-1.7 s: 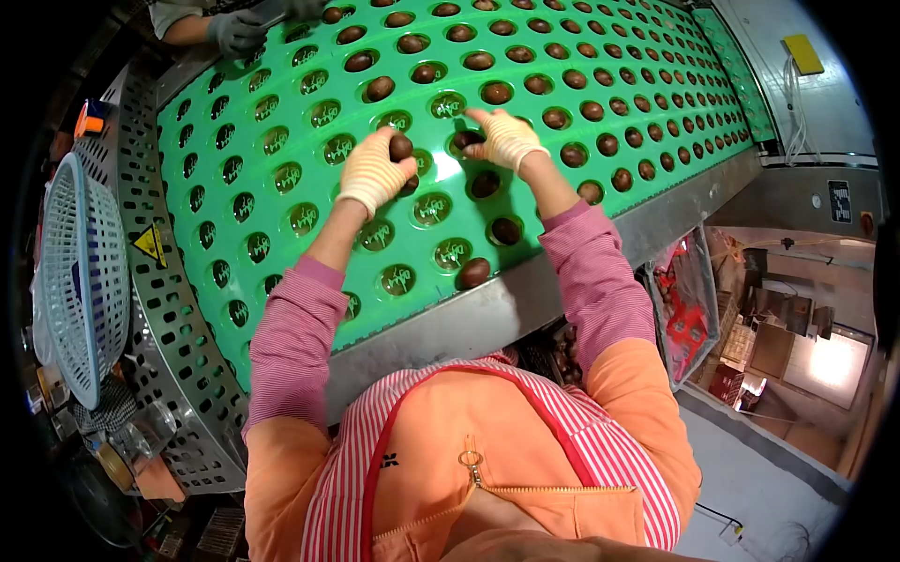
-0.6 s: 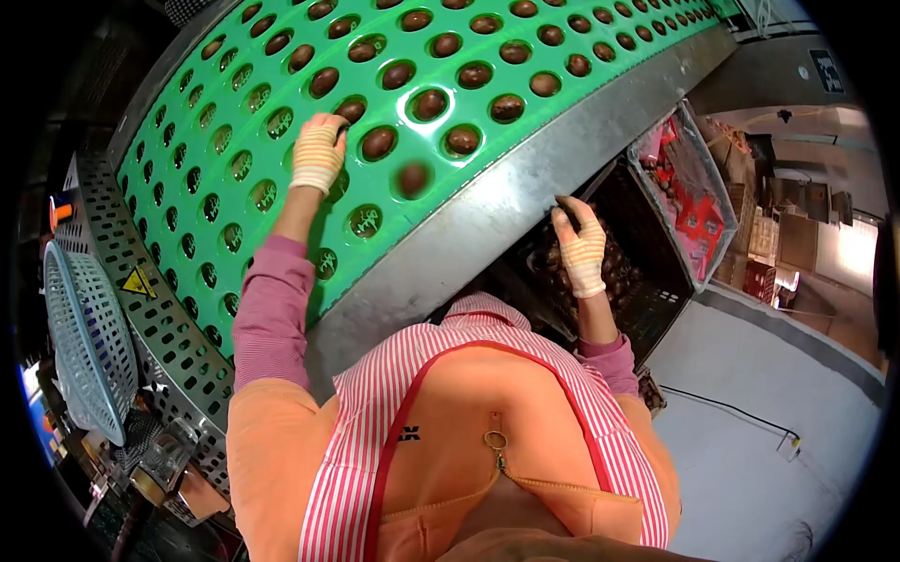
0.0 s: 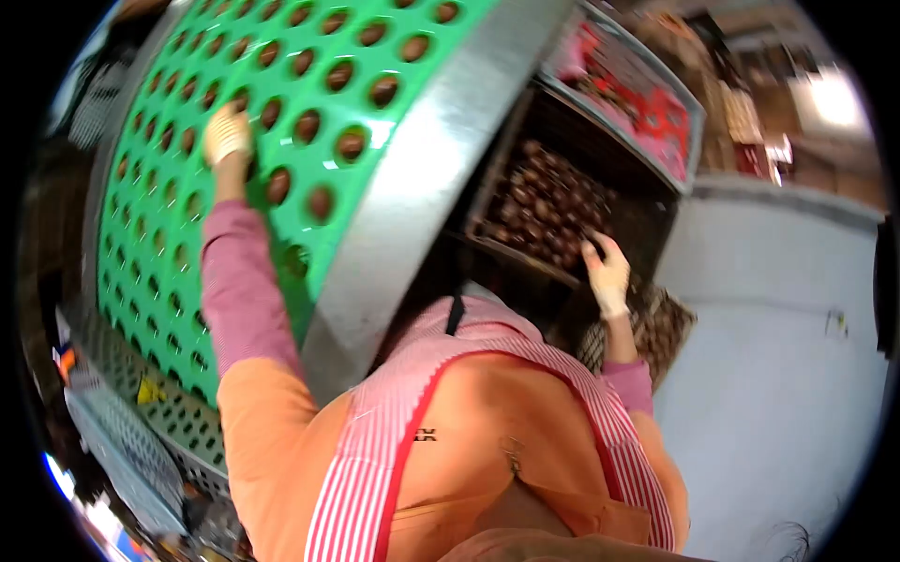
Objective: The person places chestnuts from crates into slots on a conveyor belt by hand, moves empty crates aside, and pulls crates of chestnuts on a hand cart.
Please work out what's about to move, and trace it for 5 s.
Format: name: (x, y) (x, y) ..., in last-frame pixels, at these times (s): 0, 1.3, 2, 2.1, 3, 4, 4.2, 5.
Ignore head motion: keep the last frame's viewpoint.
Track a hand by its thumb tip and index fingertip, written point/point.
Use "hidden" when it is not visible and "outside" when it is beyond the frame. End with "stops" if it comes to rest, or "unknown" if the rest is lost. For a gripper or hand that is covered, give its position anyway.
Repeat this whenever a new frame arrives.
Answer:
handful of brown chestnuts: hidden (546, 210) (566, 203) (535, 210) hidden hidden hidden hidden
left hand: (240, 115)/(238, 101) (514, 231)/(526, 219) (567, 192)/(565, 179) (524, 200)/(531, 174) (179, 258)/(172, 250) (229, 237)/(218, 223) (226, 227)/(218, 216) (377, 167)/(350, 117)
right hand: (587, 243)/(592, 233) (560, 213)/(560, 190) (589, 200)/(571, 185) (561, 192)/(536, 179) (288, 271)/(268, 236) (288, 282)/(275, 268) (362, 260)/(355, 237) (580, 264)/(598, 240)

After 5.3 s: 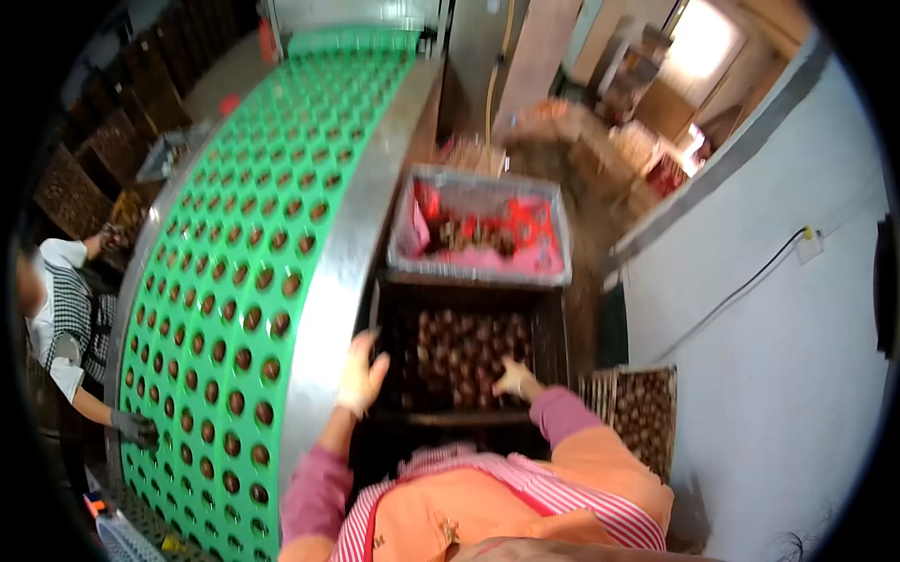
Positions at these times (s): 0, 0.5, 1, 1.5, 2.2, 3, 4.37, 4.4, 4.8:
handful of brown chestnuts: hidden (456, 362) (451, 365) (446, 359) (328, 388) (210, 538) hidden hidden hidden
left hand: (384, 359)/(373, 332) (439, 381)/(426, 346) (439, 387)/(426, 341) (454, 377)/(435, 336) (333, 405)/(293, 360) (209, 553)/(206, 549) (232, 548)/(229, 546) (227, 550)/(227, 547) (183, 533)/(186, 530)
right hand: (496, 393)/(507, 357) (473, 364)/(480, 355) (463, 346)/(458, 358) (449, 340)/(441, 356) (314, 366)/(309, 371) (191, 523)/(195, 514) (242, 535)/(230, 531) (247, 536)/(235, 534) (240, 539)/(225, 538)

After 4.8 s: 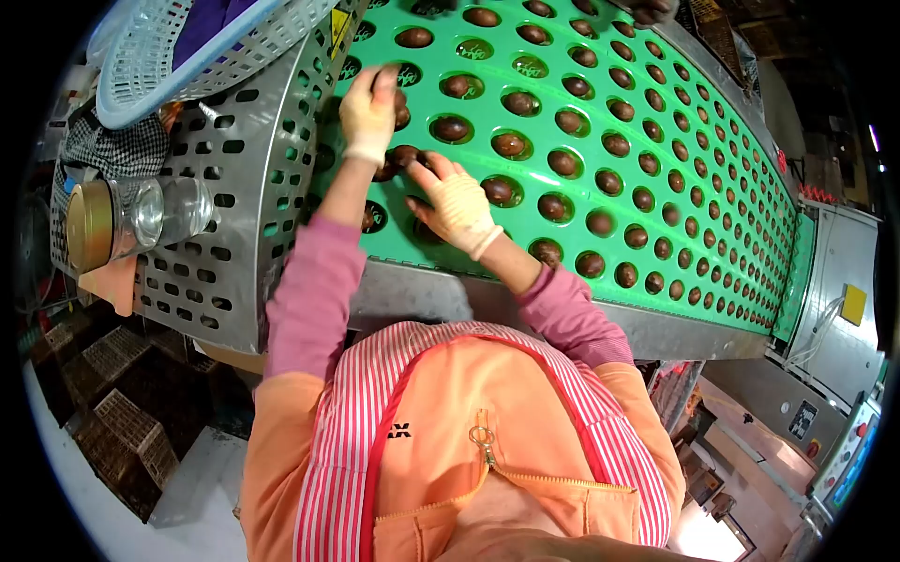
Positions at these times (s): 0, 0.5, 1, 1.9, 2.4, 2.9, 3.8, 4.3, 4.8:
left hand: (391, 73)/(389, 71) (397, 136)/(406, 104) (394, 122)/(396, 100) (404, 107)/(410, 82) (354, 122)/(357, 110) (434, 186)/(441, 167) (449, 145)/(449, 115) (482, 84)/(482, 60) (495, 96)/(501, 74)
right hand: (413, 202)/(410, 173) (450, 123)/(442, 99) (486, 85)/(487, 74) (581, 298)/(591, 289) (582, 293)/(594, 288) (583, 295)/(594, 292) (596, 301)/(597, 302) stops

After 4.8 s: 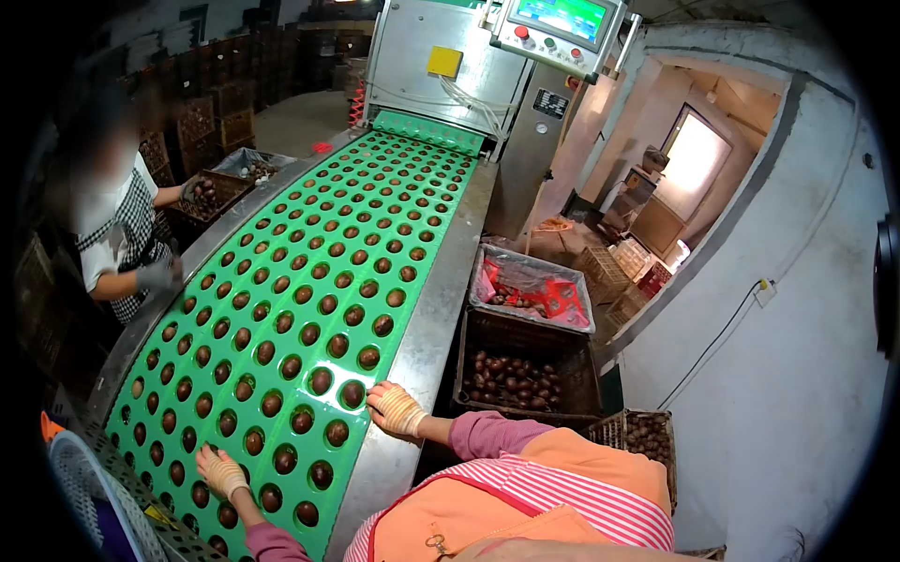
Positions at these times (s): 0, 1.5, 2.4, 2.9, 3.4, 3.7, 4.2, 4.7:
left hand: (220, 456)/(205, 445) (391, 431)/(372, 417) (477, 349)/(467, 335) (478, 349)/(460, 345) (470, 345)/(465, 362) (477, 348)/(478, 364) (506, 350)/(493, 355) (512, 358)/(504, 362)
right hand: (373, 411)/(372, 405) (549, 378)/(558, 373) (548, 358)/(554, 357) (544, 362)/(551, 368) (540, 355)/(531, 371) (531, 355)/(524, 368) (521, 346)/(507, 357) (521, 354)/(509, 362)

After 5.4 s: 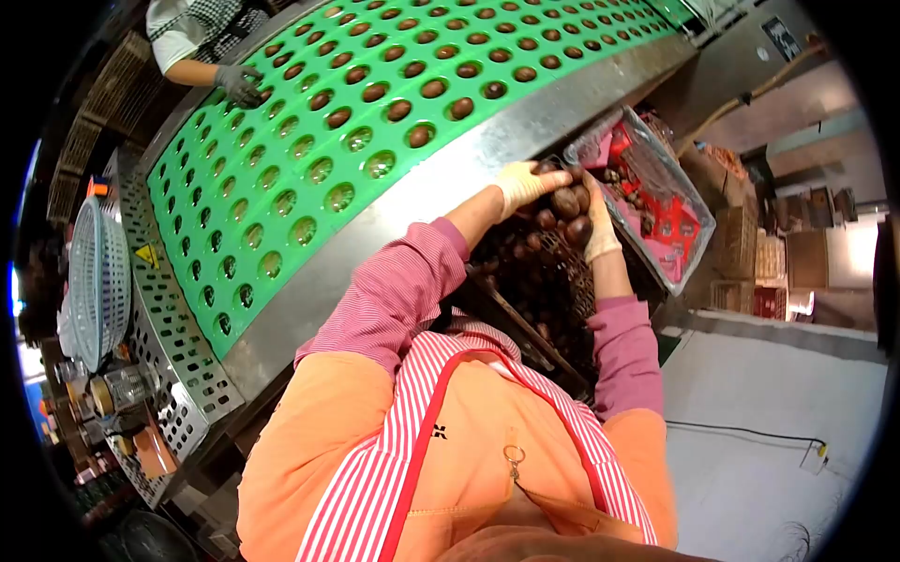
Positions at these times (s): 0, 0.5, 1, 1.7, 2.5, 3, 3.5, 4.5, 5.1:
handful of brown chestnuts: (564, 201) (294, 197) (247, 222) hidden hidden hidden hidden hidden hidden
left hand: (569, 177)/(559, 181) (276, 176)/(282, 179) (220, 205)/(233, 204) (357, 180)/(343, 166) (294, 238)/(285, 208) (295, 126)/(288, 111) (236, 182)/(246, 155) (280, 174)/(275, 166) (554, 213)/(552, 212)
right hand: (582, 168)/(558, 176) (277, 165)/(279, 173) (290, 144)/(292, 144) (379, 109)/(383, 99) (402, 146)/(406, 136) (404, 148)/(406, 138) (404, 147)/(407, 139) (408, 147)/(414, 140) (593, 286)/(591, 298)

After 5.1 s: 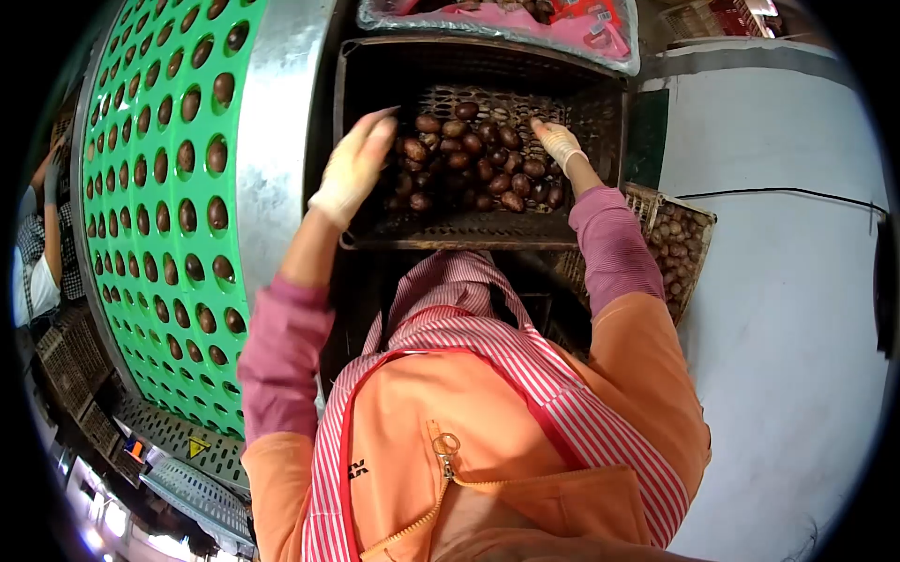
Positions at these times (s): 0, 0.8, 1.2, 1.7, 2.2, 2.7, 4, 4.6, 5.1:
handful of brown chestnuts: (457, 157) (464, 148) (459, 141) (435, 135) (200, 397) (236, 445) hidden hidden hidden
left hand: (388, 125)/(393, 113) (421, 122)/(422, 135) (460, 149)/(443, 129) (464, 145)/(433, 102) (217, 340)/(188, 311) (240, 425)/(238, 419) (218, 405)/(202, 403) (224, 395)/(213, 387) (235, 385)/(224, 384)
right hand: (530, 119)/(539, 127) (487, 132)/(481, 153) (462, 119)/(443, 140) (457, 87)/(429, 107) (174, 298)/(195, 299) (220, 424)/(228, 413) (207, 383)/(197, 388) (242, 375)/(225, 376) (247, 355)/(232, 354)

